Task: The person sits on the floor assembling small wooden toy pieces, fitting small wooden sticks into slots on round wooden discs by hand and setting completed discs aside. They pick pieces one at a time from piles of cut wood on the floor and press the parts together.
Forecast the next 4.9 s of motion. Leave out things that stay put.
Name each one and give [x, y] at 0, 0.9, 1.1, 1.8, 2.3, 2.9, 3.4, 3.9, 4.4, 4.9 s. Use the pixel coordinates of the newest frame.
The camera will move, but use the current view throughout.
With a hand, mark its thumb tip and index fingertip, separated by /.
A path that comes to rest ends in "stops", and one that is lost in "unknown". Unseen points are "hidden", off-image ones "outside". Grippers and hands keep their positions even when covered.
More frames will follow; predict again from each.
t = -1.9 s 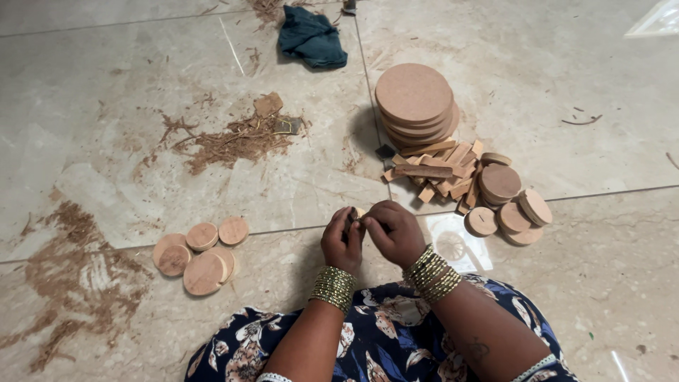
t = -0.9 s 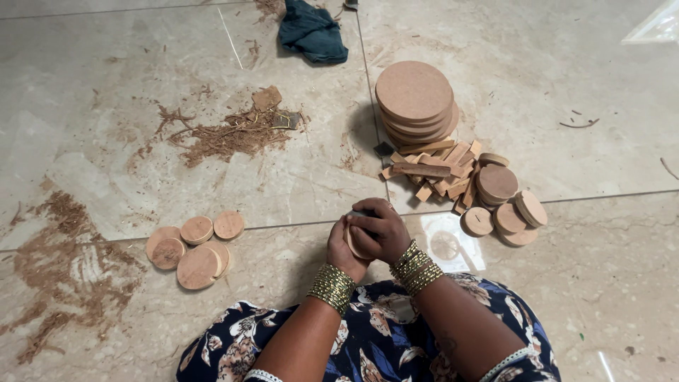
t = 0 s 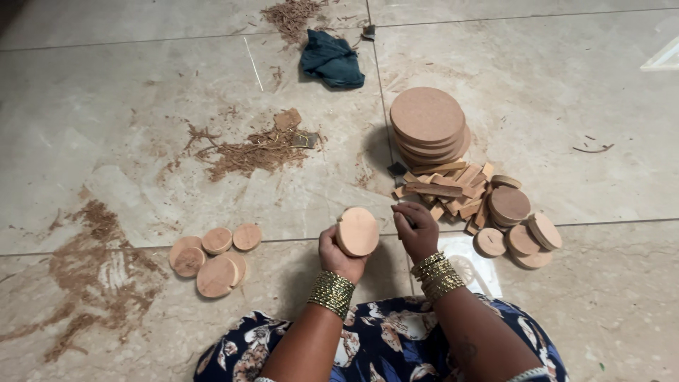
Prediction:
light wooden disc: [358, 231] [380, 251] [383, 246] [206, 276] [203, 285] [191, 293] stops
small stack of brown wooden discs: [509, 205] [509, 205] [509, 205] [509, 205] [509, 205] [509, 205] [502, 203] [490, 209] [377, 249] [339, 246]
small dark sandpaper piece: hidden hidden [405, 236] [247, 253] [272, 273] [482, 233] [491, 214] [479, 216] [378, 243] [376, 243]
left hand: [332, 228]/[350, 217] [368, 227]/[388, 226] [368, 222]/[382, 220] [191, 275]/[208, 260] [197, 264]/[205, 259] [317, 250]/[312, 239] [434, 224]/[439, 226] [451, 207]/[454, 208] [347, 245]/[373, 232] [320, 223]/[346, 216]
right hand: [396, 216]/[394, 209] [383, 230]/[377, 221] [405, 214]/[388, 218] [235, 267]/[244, 249] [268, 287]/[263, 262] [464, 235]/[480, 221] [476, 211]/[499, 200] [479, 224]/[486, 212] [384, 252]/[371, 229] [339, 294]/[334, 255]

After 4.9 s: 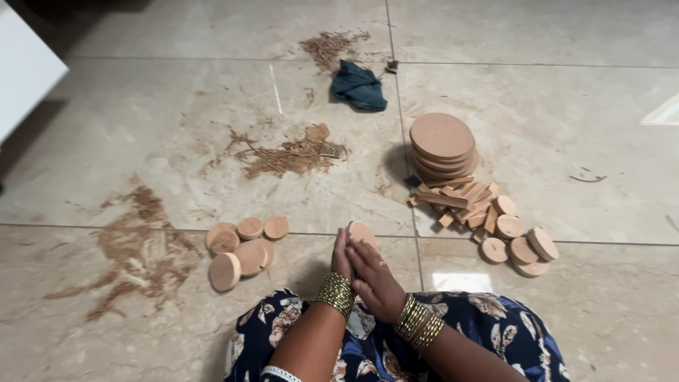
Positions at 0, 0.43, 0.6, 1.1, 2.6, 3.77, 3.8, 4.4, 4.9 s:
small stack of brown wooden discs: [361, 239] [382, 253] [381, 260] [378, 261] [382, 258] [361, 238] [361, 237] [363, 235] [378, 256]
left hand: [340, 223]/[364, 219] [370, 239]/[390, 234] [370, 243]/[389, 239] [369, 241]/[388, 243] [367, 250]/[382, 242] [345, 235]/[360, 219] [343, 233]/[359, 218] [340, 230]/[358, 218] [365, 241]/[381, 241]
right hand: [356, 285]/[354, 249] [394, 242]/[391, 222] [393, 246]/[391, 226] [381, 249]/[378, 230] [391, 231]/[383, 225] [367, 258]/[363, 232] [363, 264]/[358, 236] [361, 268]/[356, 241] [389, 239]/[386, 220]

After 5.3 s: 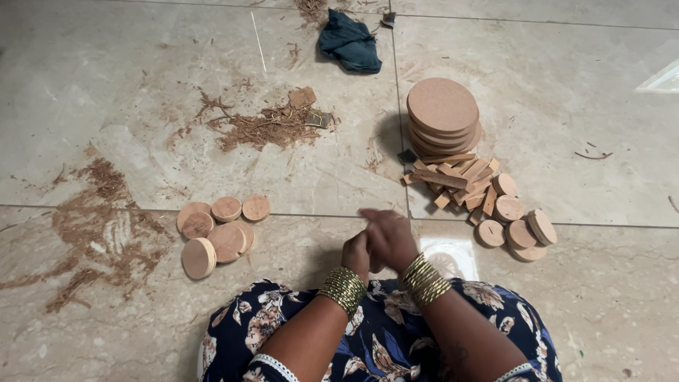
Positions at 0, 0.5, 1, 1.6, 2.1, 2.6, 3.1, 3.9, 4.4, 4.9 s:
small stack of brown wooden discs: [371, 246] hidden hidden [368, 241] [373, 241] [360, 234] [380, 247] [369, 238] [372, 241] [350, 232]
left hand: [365, 230]/[379, 238] [361, 227]/[378, 225] [356, 229]/[371, 230] [350, 222]/[367, 219] [347, 219]/[368, 220] [348, 221]/[344, 215] [367, 232]/[370, 233] [350, 221]/[353, 217] [355, 221]/[356, 218] [338, 218]/[353, 209]
right hand: [374, 225]/[366, 211] [360, 243]/[351, 225] [361, 239]/[355, 228] [386, 215]/[378, 200] [392, 207]/[371, 214] [395, 207]/[372, 207] [384, 218]/[368, 218] [384, 213]/[375, 206] [382, 216]/[372, 209] [360, 249]/[361, 219]

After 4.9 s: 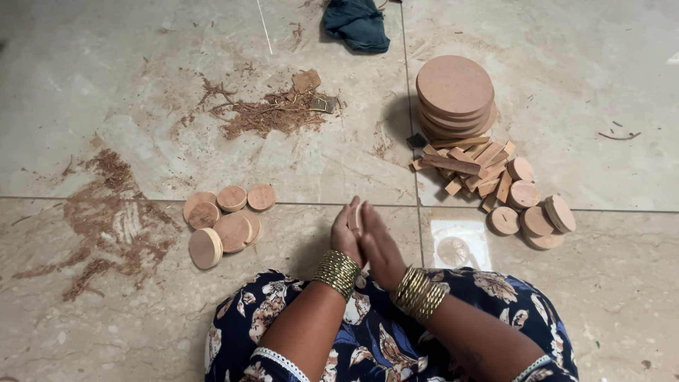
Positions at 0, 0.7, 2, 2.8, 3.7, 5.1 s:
small stack of brown wooden discs: [358, 220] [364, 235] hidden [375, 230] [354, 219] [364, 225]
left hand: [346, 206]/[360, 196] [355, 207]/[375, 205] [345, 206]/[366, 198] [359, 207]/[377, 200] [332, 206]/[348, 193] [351, 211]/[368, 212]
right hand: [368, 238]/[368, 207] [368, 225]/[364, 195] [356, 243]/[350, 211] [383, 203]/[384, 179] [368, 222]/[363, 197] [370, 228]/[365, 204]

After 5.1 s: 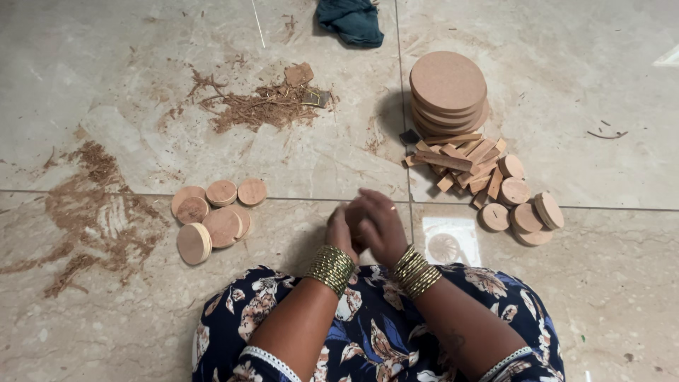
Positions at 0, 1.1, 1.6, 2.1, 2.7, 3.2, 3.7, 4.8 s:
small stack of brown wooden discs: [356, 221] [352, 222] [341, 209] [360, 209] [371, 226] [352, 221] [343, 204] [376, 230]
left hand: [343, 207]/[360, 208] [346, 204]/[357, 208] [327, 206]/[337, 203] [344, 206]/[342, 202] [363, 211]/[361, 213] [344, 206]/[350, 205] [332, 202]/[338, 200] [362, 210]/[368, 209]
right hand: [362, 224]/[357, 200] [364, 216]/[354, 205] [344, 231]/[345, 207] [378, 194]/[368, 184] [382, 197]/[364, 200] [356, 220]/[352, 200] [351, 220]/[342, 208] [386, 199]/[371, 201]

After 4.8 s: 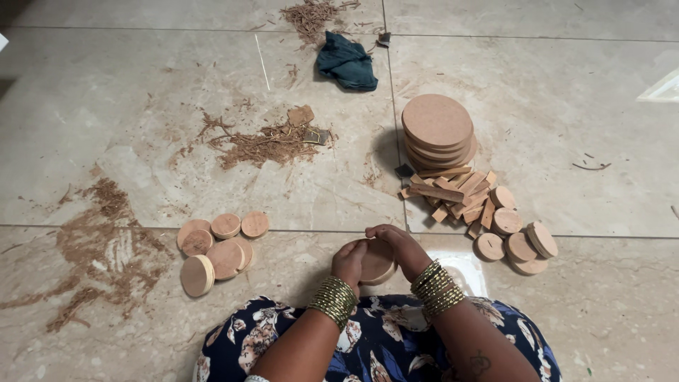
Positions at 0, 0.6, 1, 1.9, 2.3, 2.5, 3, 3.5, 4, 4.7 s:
small stack of brown wooden discs: [376, 261] [372, 262] [344, 233] [351, 253] [334, 239] [350, 247] [353, 251] [357, 247] stops
small dark sandpaper piece: hidden hidden [356, 237] hidden hidden hidden hidden hidden hidden [373, 241]
left hand: [362, 242]/[368, 240] [358, 243]/[365, 238] [334, 240]/[335, 231] [343, 235]/[350, 238] [327, 227]/[338, 224] [339, 234]/[341, 231] [350, 224]/[359, 221] [367, 225]/[380, 225] [354, 233]/[370, 223] [349, 237]/[352, 235]
right hand: [384, 230]/[370, 232] [378, 230]/[369, 230] [347, 258]/[345, 237] [357, 244]/[354, 222] [340, 265]/[338, 237] [354, 239]/[352, 217] [360, 242]/[355, 223] [367, 259]/[363, 238] [365, 262]/[359, 246] [363, 261]/[359, 244]

